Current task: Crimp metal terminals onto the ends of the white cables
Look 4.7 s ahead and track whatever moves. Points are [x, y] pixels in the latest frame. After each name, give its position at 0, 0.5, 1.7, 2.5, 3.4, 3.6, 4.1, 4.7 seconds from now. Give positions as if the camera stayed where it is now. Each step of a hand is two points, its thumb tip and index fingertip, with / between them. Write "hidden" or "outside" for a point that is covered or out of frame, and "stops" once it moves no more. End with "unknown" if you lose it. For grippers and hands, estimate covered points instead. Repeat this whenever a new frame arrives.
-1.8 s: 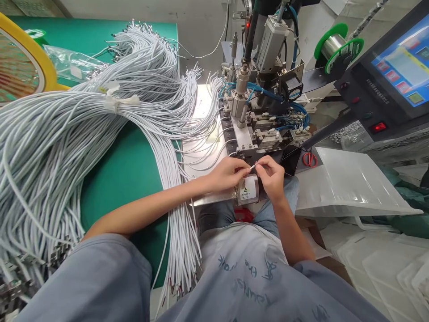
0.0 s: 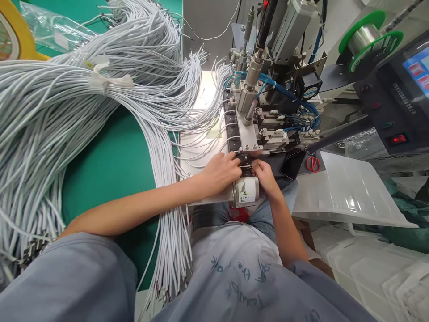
white cable: [245, 166] [238, 155] [233, 138] stops
white cable: hidden hidden [261, 184] [261, 181] [253, 168] [251, 166] stops
left hand: [233, 170]/[232, 174] [227, 164]/[231, 160] [257, 182]/[258, 187] [257, 180]/[253, 184] [244, 170]/[246, 173] [243, 168]/[244, 170] [240, 170]/[244, 168] [241, 171]/[243, 170]
right hand: [251, 162]/[254, 169] [200, 219]/[198, 222] [263, 179]/[260, 178] [259, 177]/[253, 177] [260, 167]/[255, 169] [255, 165]/[252, 166] [252, 166]/[252, 168] [251, 164]/[252, 165]

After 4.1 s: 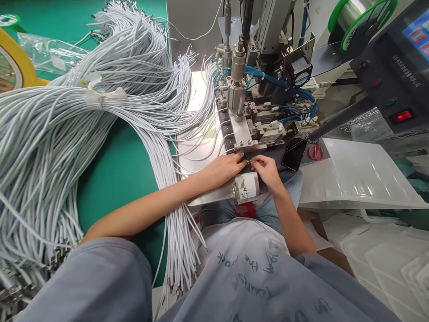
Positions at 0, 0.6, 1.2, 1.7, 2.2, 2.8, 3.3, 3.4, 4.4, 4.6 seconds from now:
white cable: [247, 161] [245, 161] [242, 164] [231, 157] [228, 137] stops
white cable: hidden hidden hidden hidden [246, 202] [252, 174] [251, 171] [251, 171] [250, 165] [248, 163]
left hand: [238, 167]/[243, 164] [239, 167]/[241, 166] [228, 167]/[226, 173] [221, 161]/[226, 160] [256, 185]/[249, 183] [248, 170]/[253, 174] [246, 169]/[251, 174] [248, 170]/[249, 175] [246, 166]/[247, 169] [243, 165]/[242, 167]
right hand: [250, 161]/[250, 163] [248, 159]/[250, 161] [251, 158]/[254, 164] [198, 229]/[198, 230] [241, 194]/[241, 200] [252, 168]/[251, 167] [252, 166]/[250, 170] [252, 165]/[247, 167] [254, 161]/[250, 165] [252, 160]/[251, 162]

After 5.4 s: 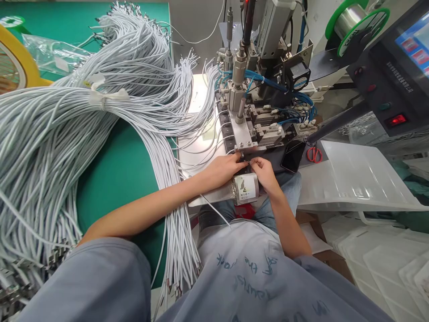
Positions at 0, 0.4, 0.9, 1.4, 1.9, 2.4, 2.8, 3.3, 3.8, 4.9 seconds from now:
white cable: [246, 162] [246, 162] [235, 155] [229, 137] stops
white cable: hidden hidden hidden [255, 190] [254, 174] [254, 171] [252, 170] stops
left hand: [237, 166]/[247, 164] [237, 167]/[244, 165] [222, 164]/[225, 164] [259, 193]/[259, 190] [249, 174]/[254, 179] [245, 174]/[251, 180] [249, 173]/[252, 178] [248, 173]/[247, 179] [245, 171]/[246, 178] [241, 170]/[247, 175]
right hand: [249, 161]/[250, 164] [248, 158]/[250, 164] [259, 173]/[255, 179] [243, 195]/[241, 200] [254, 174]/[254, 175] [254, 172]/[253, 174] [253, 169]/[249, 171] [252, 171]/[249, 171] [251, 171]/[249, 173] [252, 170]/[253, 177]

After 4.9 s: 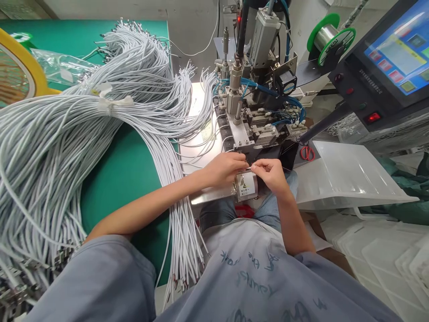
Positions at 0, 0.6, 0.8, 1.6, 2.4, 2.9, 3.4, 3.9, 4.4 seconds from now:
white cable: [249, 168] [248, 165] [248, 163] [247, 163] [247, 162] [247, 163] [245, 160] stops
left hand: [240, 166]/[246, 171] [245, 168]/[245, 173] [245, 167]/[246, 172] [243, 166]/[244, 171] [244, 166]/[245, 171] [245, 166]/[247, 169] [236, 164]/[243, 165] stops
right hand: [250, 166]/[251, 173] [251, 162]/[251, 157] [251, 162]/[252, 158] [249, 160]/[250, 157] [252, 160]/[252, 164] [252, 159]/[253, 164] [248, 160]/[248, 163] [247, 160]/[248, 163] [249, 157]/[244, 159]

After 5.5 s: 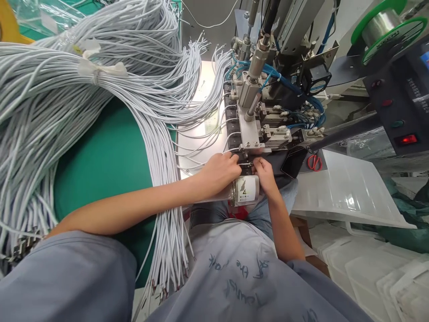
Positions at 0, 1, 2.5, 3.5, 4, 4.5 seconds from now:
white cable: [245, 165] [244, 159] [235, 136] hidden hidden hidden
white cable: hidden [202, 212] [262, 181] [256, 173] stops
left hand: [229, 169]/[228, 173] [243, 175]/[241, 176] [256, 180]/[257, 184] [250, 173]/[248, 182] [250, 173]/[245, 183] [250, 172]/[250, 177]
right hand: [253, 158]/[253, 166] [208, 211]/[202, 213] [261, 176]/[256, 182] [258, 169]/[257, 161] [259, 168]/[256, 162] [261, 165]/[259, 168]

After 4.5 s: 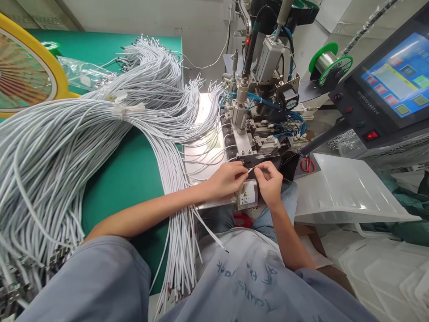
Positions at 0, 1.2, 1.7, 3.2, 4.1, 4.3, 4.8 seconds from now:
white cable: [250, 171] [247, 169] [247, 169] [232, 162] hidden hidden hidden
white cable: hidden hidden hidden [251, 195] [260, 182] [258, 182] [257, 180]
left hand: [247, 174]/[248, 179] [241, 174]/[245, 172] [240, 174]/[244, 172] [259, 194]/[261, 190] [257, 185]/[260, 190] [254, 185]/[258, 187] [249, 181]/[249, 186]
right hand: [256, 168]/[255, 171] [251, 171]/[250, 172] [250, 168]/[250, 169] [237, 203]/[237, 212] [263, 182]/[257, 184] [262, 182]/[258, 187] [261, 180]/[256, 187]

